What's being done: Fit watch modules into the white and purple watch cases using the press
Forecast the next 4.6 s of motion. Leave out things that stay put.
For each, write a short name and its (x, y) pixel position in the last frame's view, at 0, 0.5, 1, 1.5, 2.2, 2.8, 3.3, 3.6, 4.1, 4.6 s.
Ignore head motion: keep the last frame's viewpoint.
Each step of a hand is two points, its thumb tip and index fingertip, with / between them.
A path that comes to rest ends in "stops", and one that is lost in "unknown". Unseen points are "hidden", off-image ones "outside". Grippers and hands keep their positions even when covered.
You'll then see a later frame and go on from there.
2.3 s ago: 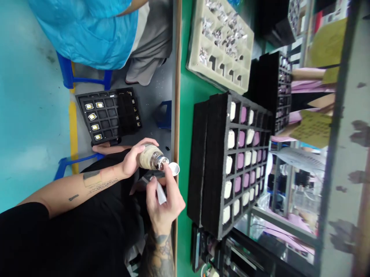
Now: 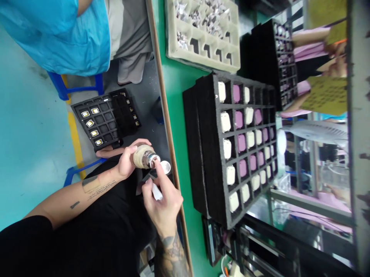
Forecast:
glass pump bottle with metal flip lid: (145, 157) (148, 160) (153, 168) (171, 215) (170, 217) (142, 167) (143, 161) (138, 163) (130, 168) (133, 167)
folded white wipe: (157, 192) (162, 197) (183, 213) (202, 253) (202, 257) (168, 188) (170, 176) (165, 180) (155, 175) (162, 176)
left hand: (137, 147)/(149, 146) (139, 147)/(152, 147) (141, 157)/(157, 151) (160, 194)/(172, 191) (162, 192)/(172, 197) (134, 150)/(149, 154) (136, 145)/(149, 149) (133, 146)/(146, 149) (126, 147)/(139, 164) (128, 147)/(140, 161)
right hand: (155, 182)/(160, 165) (156, 182)/(162, 164) (175, 193)/(172, 184) (173, 234)/(188, 220) (171, 240)/(187, 223) (143, 180)/(153, 168) (143, 169)/(152, 155) (141, 174)/(151, 159) (133, 174)/(141, 159) (134, 174)/(143, 158)

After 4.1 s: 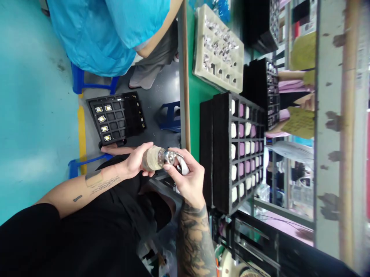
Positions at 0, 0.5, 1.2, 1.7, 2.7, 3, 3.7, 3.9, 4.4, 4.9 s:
glass pump bottle with metal flip lid: (157, 158) (160, 159) (160, 161) (164, 161) (181, 172) (187, 175) (251, 177) (238, 178) (227, 175) (263, 179)
folded white wipe: (183, 165) (190, 166) (186, 176) (186, 177) (202, 190) (206, 194) (308, 214) (285, 209) (279, 206) (340, 233)
left hand: (156, 141)/(163, 157) (157, 141)/(163, 155) (161, 146)/(166, 155) (162, 147)/(168, 154) unknown
right hand: (164, 163)/(168, 152) (165, 163)/(170, 151) (164, 170)/(171, 158) (168, 170)/(176, 159) unknown

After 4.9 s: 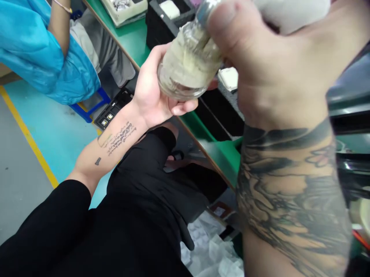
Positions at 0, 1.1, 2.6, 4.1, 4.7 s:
glass pump bottle with metal flip lid: (190, 60) (148, 120) (145, 127) (150, 139) (150, 139)
folded white wipe: (292, 13) (174, 124) (177, 119) (170, 142) (172, 142)
left hand: (162, 51)/(205, 68) (146, 108)/(163, 119) (136, 112)/(155, 117) (144, 127)/(160, 130) (145, 128)/(161, 131)
right hand: (203, 17)/(224, 47) (149, 123)/(153, 108) (157, 121)/(166, 108) (166, 141)/(162, 135) (164, 141)/(162, 140)

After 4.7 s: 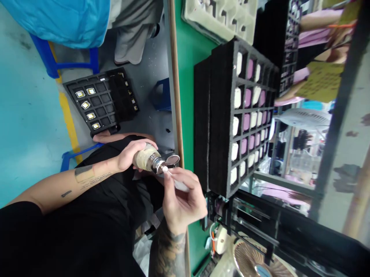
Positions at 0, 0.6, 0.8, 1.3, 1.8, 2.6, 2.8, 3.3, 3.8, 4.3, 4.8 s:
glass pump bottle with metal flip lid: (149, 158) (150, 160) (151, 160) (151, 160) (163, 180) outside (228, 267) stops
folded white wipe: (179, 183) (182, 186) (178, 184) (183, 188) (198, 200) outside outside outside outside outside outside
left hand: (148, 143)/(157, 150) (148, 143)/(158, 150) (149, 143)/(158, 151) (150, 143)/(159, 151) (168, 159)/(173, 162) outside outside (215, 244)/(219, 242) (218, 245)/(221, 241) stops
right hand: (166, 172)/(170, 177) (166, 172)/(171, 176) (167, 172)/(171, 175) (167, 174)/(170, 175) (205, 210)/(193, 204) (228, 274)/outside (220, 261)/(222, 264) outside outside outside outside

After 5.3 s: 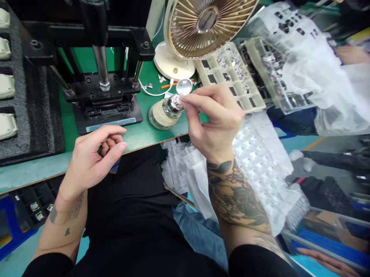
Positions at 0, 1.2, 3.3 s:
folded white wipe: (194, 106) (195, 104) (194, 136)
left hand: (125, 143)/(127, 132) (125, 143)/(127, 133) (216, 195)/(222, 177)
right hand: (190, 99)/(180, 99) (190, 99)/(180, 99) (184, 137)/(183, 124)

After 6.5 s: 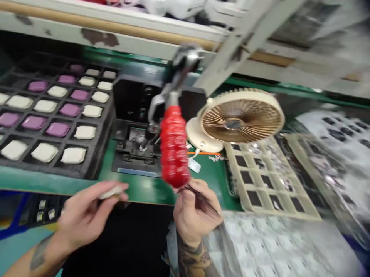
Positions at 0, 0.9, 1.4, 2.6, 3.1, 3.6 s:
black tweezers: (202, 199) (166, 175) (173, 181) (215, 177) stops
small watch module: hidden hidden hidden hidden (287, 227) (323, 254)
right hand: (186, 187)/(192, 184) (158, 175)/(157, 173) (161, 179)/(163, 175) (224, 197)/(233, 188) (275, 219)/(282, 222) (326, 249)/(320, 240)

